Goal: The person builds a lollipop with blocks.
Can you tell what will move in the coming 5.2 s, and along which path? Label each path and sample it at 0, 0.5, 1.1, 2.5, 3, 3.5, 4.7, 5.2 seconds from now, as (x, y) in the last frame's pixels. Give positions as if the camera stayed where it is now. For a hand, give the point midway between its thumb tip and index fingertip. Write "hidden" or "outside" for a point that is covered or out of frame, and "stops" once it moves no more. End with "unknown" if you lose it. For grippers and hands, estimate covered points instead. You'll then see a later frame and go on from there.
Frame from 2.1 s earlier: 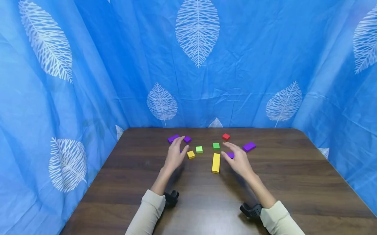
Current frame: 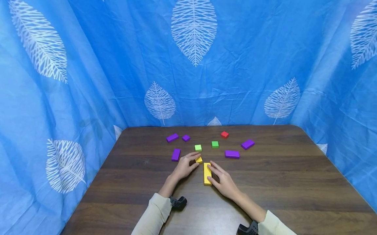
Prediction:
left hand: (201, 159) (199, 160) (204, 160) (204, 160) (204, 161) (204, 161) (201, 157) (176, 153)

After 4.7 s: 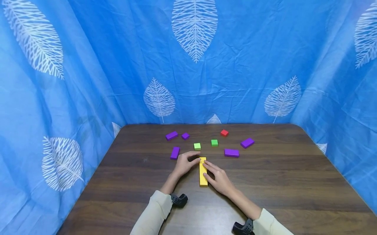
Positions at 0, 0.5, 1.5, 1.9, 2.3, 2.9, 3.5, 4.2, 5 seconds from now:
purple rectangular block: (175, 153) (174, 153) (186, 154) (190, 156) (190, 155) (200, 154) stops
left hand: (201, 155) (175, 151) (185, 154) (190, 157) (189, 156) (198, 154) (199, 155) (199, 155) (199, 144)

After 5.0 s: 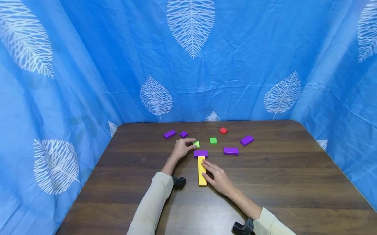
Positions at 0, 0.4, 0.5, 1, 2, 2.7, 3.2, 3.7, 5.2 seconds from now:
light green square block: (196, 144) (200, 145) (201, 146) (204, 147) stops
small purple square block: (184, 134) (184, 134) (184, 134) (184, 134) (184, 134) (184, 134) (185, 134) (189, 137) (197, 147)
left hand: (197, 143) (201, 144) (202, 145) (205, 146) (205, 146) (186, 131) (186, 133) (191, 136) (197, 145)

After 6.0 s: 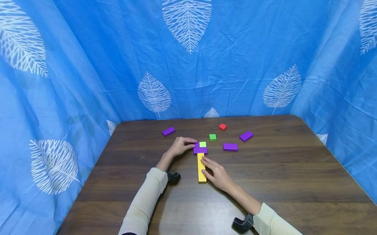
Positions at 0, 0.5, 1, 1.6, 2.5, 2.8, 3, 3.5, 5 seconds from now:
purple rectangular block: (168, 131) (168, 131) (168, 131) (168, 131) (169, 131) (171, 132) (178, 134) (186, 142) (187, 144)

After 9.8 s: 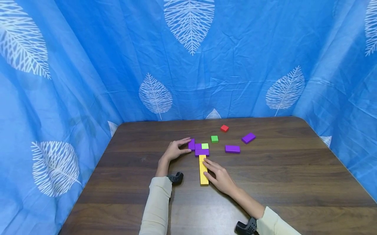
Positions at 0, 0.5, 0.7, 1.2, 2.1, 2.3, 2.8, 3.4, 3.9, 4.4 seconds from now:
green square block: (214, 138) (214, 138) (214, 138) (214, 138) (214, 139) (214, 139) (202, 138) (199, 141) stops
right hand: (205, 168) (205, 168) (206, 165) (214, 138) (216, 138) (215, 138) (204, 137) (200, 140) stops

